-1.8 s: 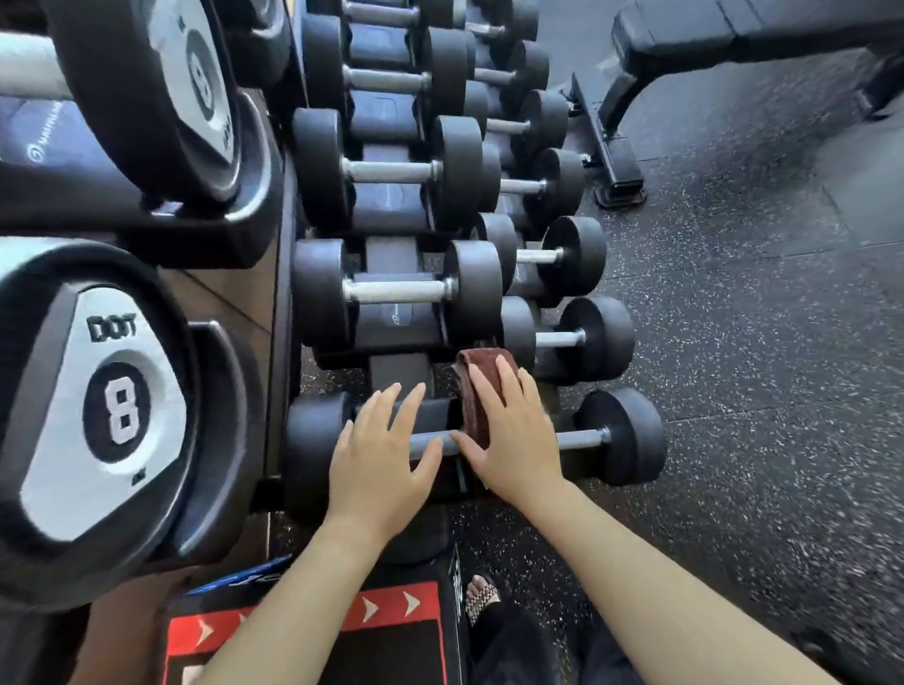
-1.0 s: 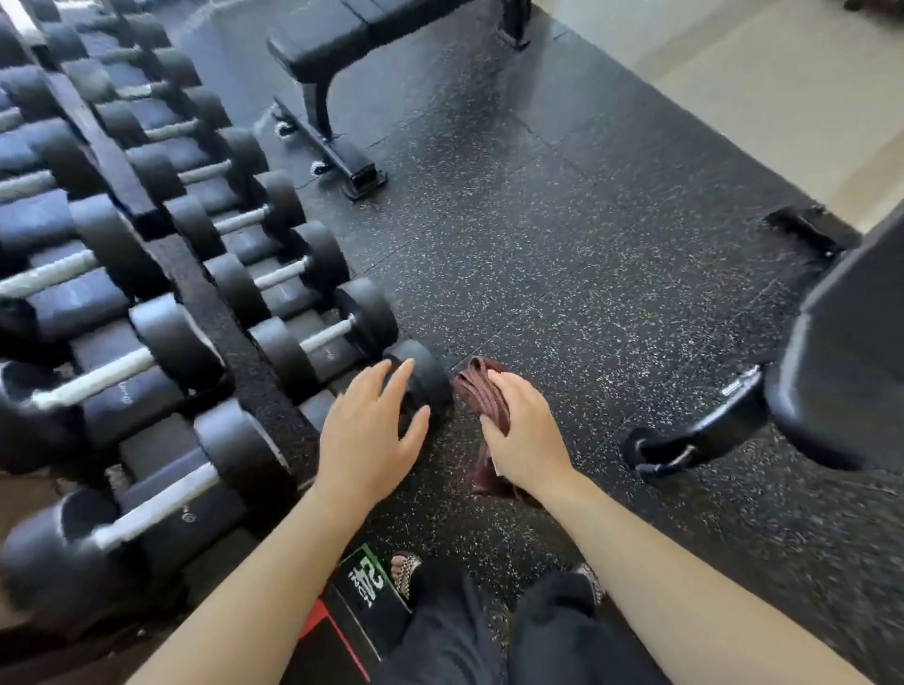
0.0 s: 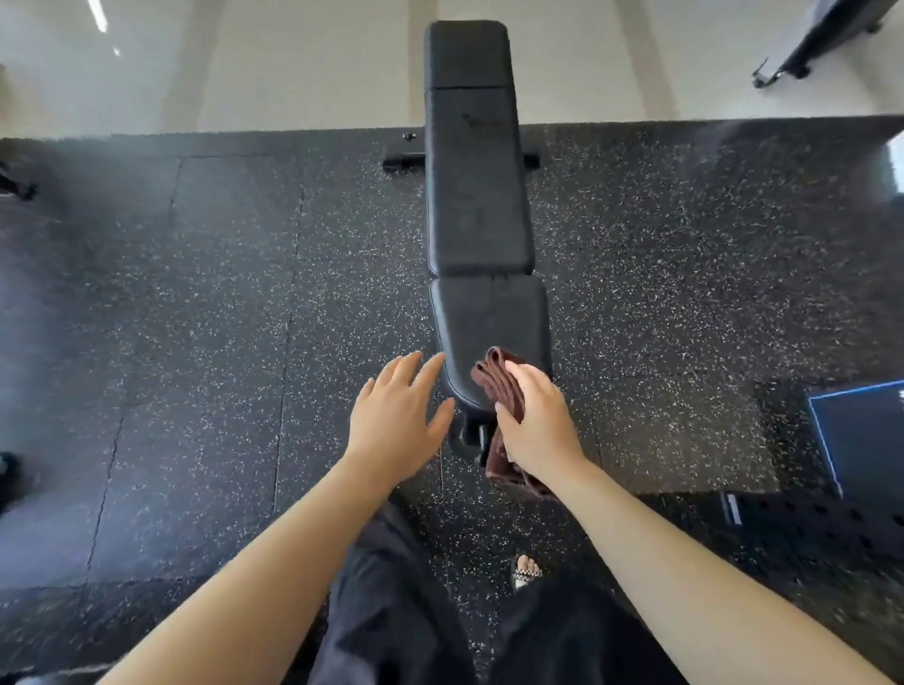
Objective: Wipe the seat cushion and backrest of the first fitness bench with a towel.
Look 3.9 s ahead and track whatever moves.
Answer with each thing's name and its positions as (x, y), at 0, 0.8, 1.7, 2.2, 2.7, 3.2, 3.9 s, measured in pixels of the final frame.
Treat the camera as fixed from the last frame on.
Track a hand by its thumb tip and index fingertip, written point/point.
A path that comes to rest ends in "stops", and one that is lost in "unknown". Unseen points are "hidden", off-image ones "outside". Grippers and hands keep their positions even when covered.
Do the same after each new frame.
folded brown towel: (508, 421) (510, 355) (513, 366) (520, 374) (497, 367) (483, 370) (475, 381)
left hand: (450, 396)/(437, 347) (485, 300)/(512, 279) (511, 331)/(539, 331) stops
right hand: (499, 400)/(508, 359) (507, 345)/(538, 335) (520, 351)/(555, 354) (526, 365)/(554, 373) (506, 358)/(536, 364) (495, 361)/(519, 374) (485, 364)/(507, 373)

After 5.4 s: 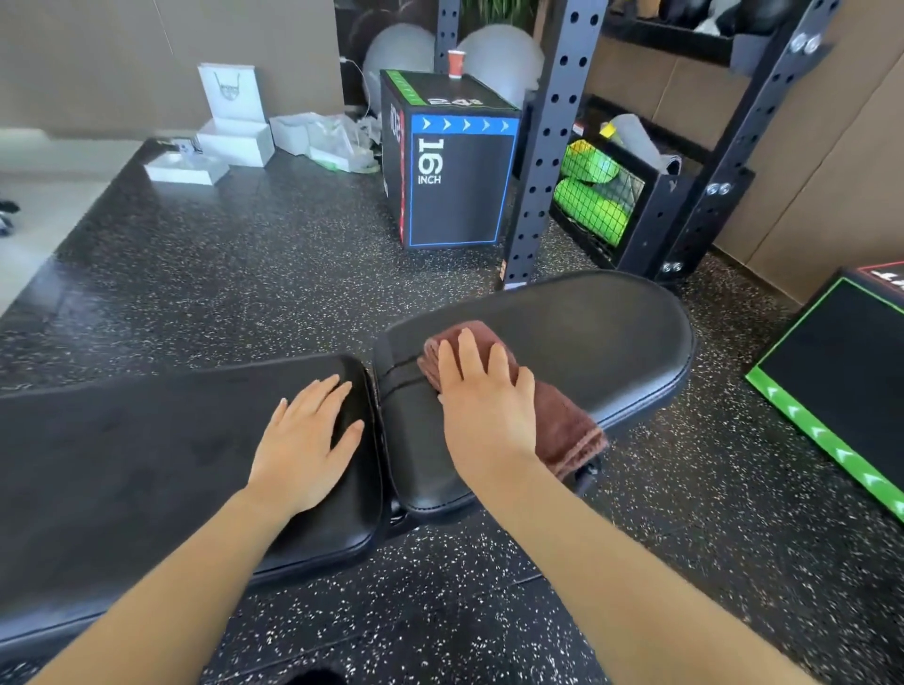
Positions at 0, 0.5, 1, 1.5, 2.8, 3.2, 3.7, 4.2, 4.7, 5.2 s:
folded brown towel: (511, 400) (484, 389) (460, 397) (518, 322) (497, 455) (572, 440) (618, 396) (511, 463) (482, 479) (426, 470)
left hand: (358, 422)/(347, 381) (350, 416)/(339, 379) (338, 413)/(328, 378) (340, 413)/(333, 378) (349, 453)/(340, 416) (376, 488)/(366, 440) (373, 492)/(365, 446) (372, 493)/(365, 446) (341, 480)/(337, 439) (289, 478)/(288, 430)
right hand: (453, 386)/(451, 335) (425, 385)/(422, 334) (401, 393)/(396, 344) (472, 313)/(476, 279) (442, 445)/(444, 402) (523, 426)/(531, 388) (599, 386)/(615, 348) (484, 467)/(485, 427) (452, 491)/(441, 441) (386, 429)/(394, 387)

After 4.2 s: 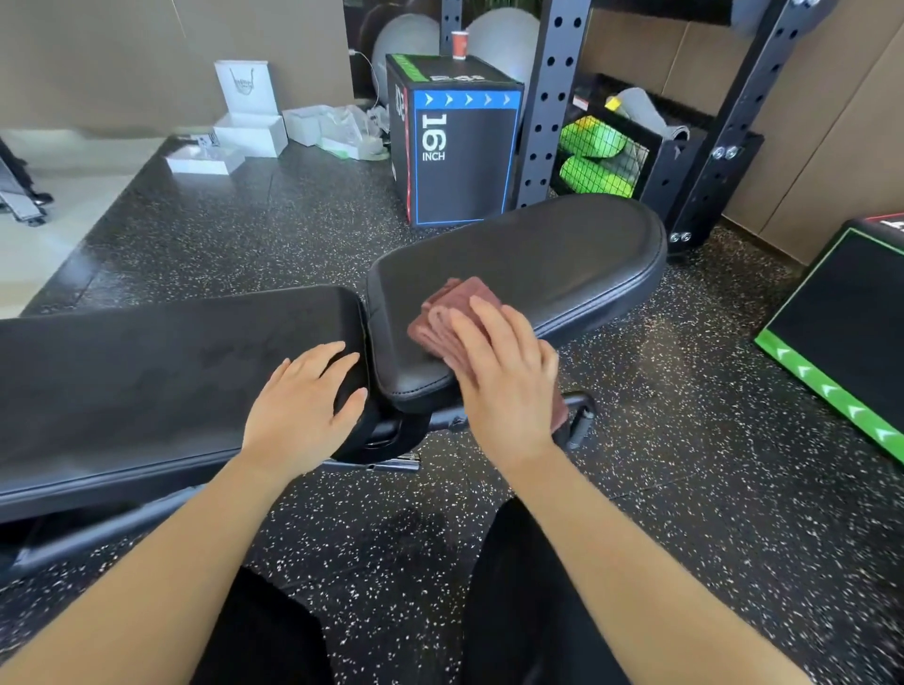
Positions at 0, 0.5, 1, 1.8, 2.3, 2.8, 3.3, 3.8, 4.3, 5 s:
folded brown towel: (483, 350) (457, 369) (402, 354) (282, 387) (259, 408) (262, 402) (265, 396) (269, 396) (284, 380) (220, 400)
left hand: (358, 389)/(354, 353) (330, 377)/(327, 346) (283, 375)/(284, 339) (186, 369)/(197, 331) (183, 371)/(194, 333) (183, 371)/(196, 333) (186, 369)/(196, 330) (182, 370)/(195, 331) (185, 370)/(198, 332) (104, 368)/(105, 335)
right hand: (458, 356)/(457, 317) (430, 383)/(418, 331) (366, 316)/(375, 284) (242, 379)/(271, 307) (233, 373)/(259, 331) (243, 357)/(258, 326) (236, 363)/(264, 314) (255, 348)/(266, 319) (266, 339)/(274, 312) (180, 369)/(195, 332)

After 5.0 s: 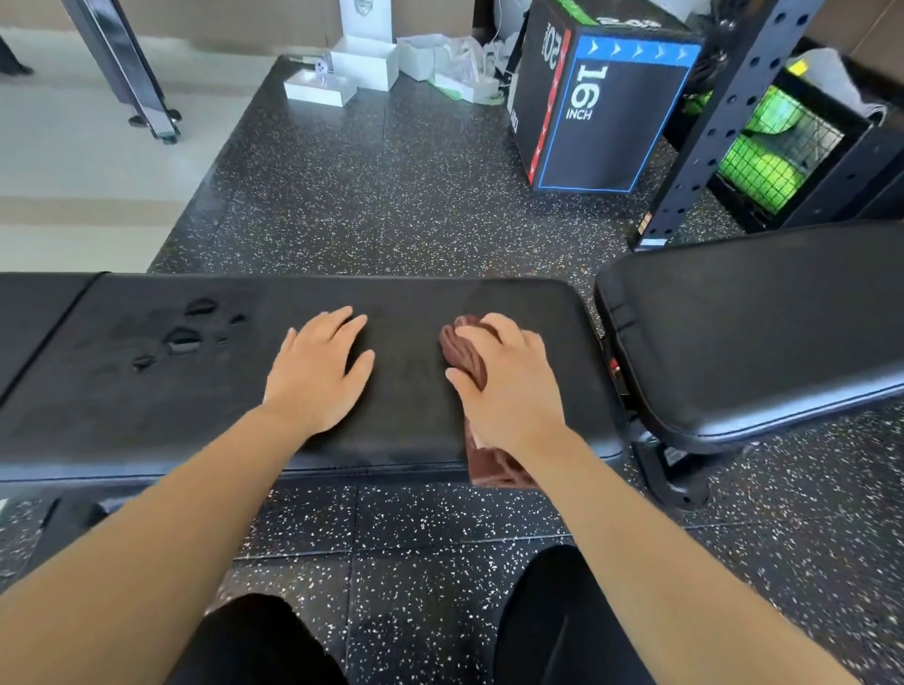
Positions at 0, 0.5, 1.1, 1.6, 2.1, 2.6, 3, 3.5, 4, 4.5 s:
folded brown towel: (487, 403) (465, 387) (446, 412) (419, 426) (372, 455) (443, 462) (526, 463) (343, 468) (327, 442) (398, 319)
left hand: (370, 348)/(361, 311) (369, 349)/(361, 312) (361, 361)/(361, 321) (301, 361)/(310, 322) (302, 414)/(315, 370) (301, 421)/(310, 377) (303, 425)/(312, 377) (271, 415)/(287, 373) (228, 383)/(229, 336) (288, 347)/(289, 307)
right hand: (453, 366)/(461, 327) (440, 351)/(437, 322) (423, 375)/(423, 340) (419, 381)/(429, 346) (377, 425)/(376, 380) (451, 441)/(447, 402) (537, 445)/(540, 407) (340, 451)/(330, 406) (317, 420)/(315, 364) (381, 290)/(387, 259)

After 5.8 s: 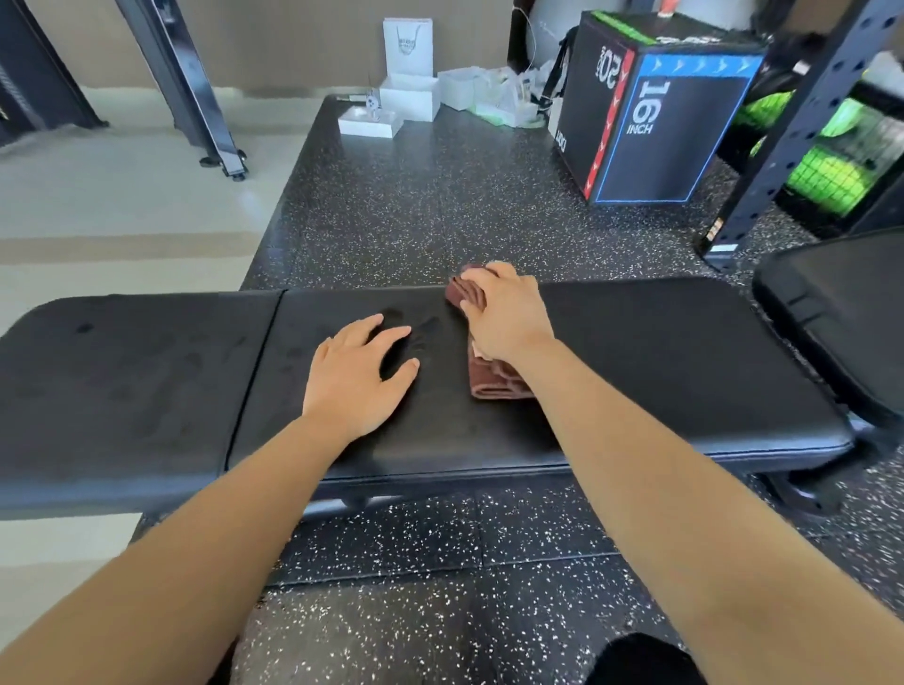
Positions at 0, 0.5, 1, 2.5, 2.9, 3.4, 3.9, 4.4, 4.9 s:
folded brown towel: (490, 336) (404, 402) (372, 413) (298, 355) (281, 393) (388, 459) (232, 467) (257, 470) (479, 472)
left hand: (411, 359)/(407, 324) (302, 372)/(318, 333) (300, 371)/(317, 336) (236, 341)/(233, 304) (225, 342)/(230, 309) (217, 399)/(218, 355) (183, 392)/(209, 359) (148, 404)/(179, 373) (227, 436)/(249, 400)
right hand: (468, 300)/(466, 273) (386, 352)/(394, 320) (367, 363)/(376, 327) (276, 314)/(287, 283) (263, 364)/(266, 321) (383, 418)/(390, 375) (224, 463)/(216, 394) (255, 468)/(243, 399) (481, 458)/(480, 413)

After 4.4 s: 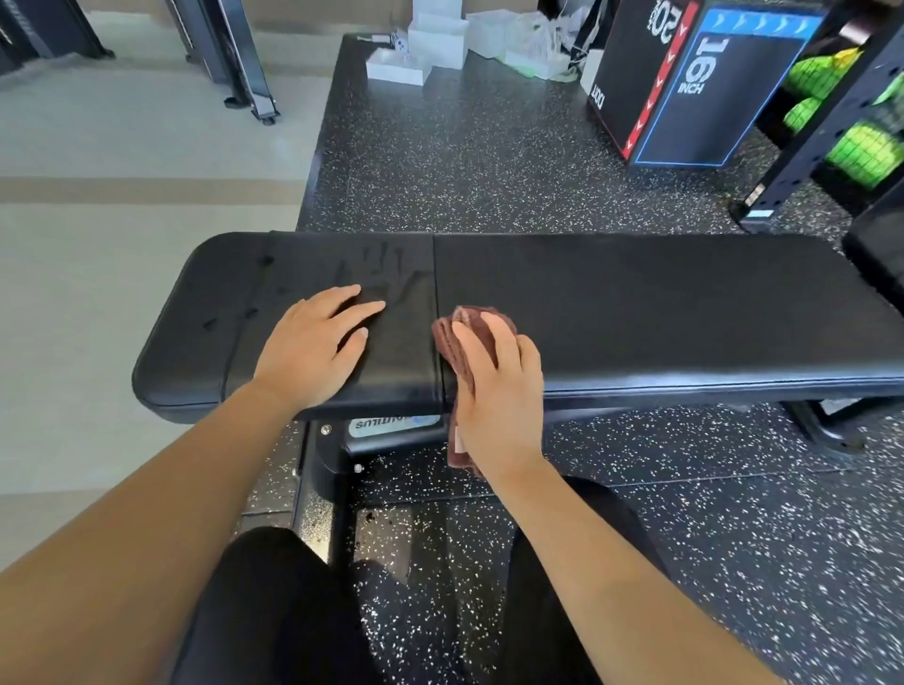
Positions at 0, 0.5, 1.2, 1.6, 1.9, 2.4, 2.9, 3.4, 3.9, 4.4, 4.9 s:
folded brown towel: (475, 384) (659, 389) (464, 365) (393, 336) (378, 331) (389, 297) (377, 307) (363, 292) (324, 287) (314, 284) (284, 331)
left hand: (362, 329)/(376, 304) (448, 355)/(444, 328) (374, 339)/(368, 309) (305, 298)/(305, 261) (301, 300)/(305, 262) (304, 301)/(305, 262) (302, 298)/(305, 262) (304, 300)/(306, 261) (255, 275)/(256, 239) (252, 274)/(254, 241) (191, 322)/(205, 287)
right hand: (468, 383)/(461, 324) (660, 378)/(664, 339) (453, 326)/(446, 286) (372, 297)/(379, 261) (364, 288)/(377, 257) (373, 262)/(386, 228) (354, 270)/(365, 234) (337, 258)/(350, 224) (302, 251)/(322, 221) (296, 240)/(311, 212) (248, 284)/(257, 250)

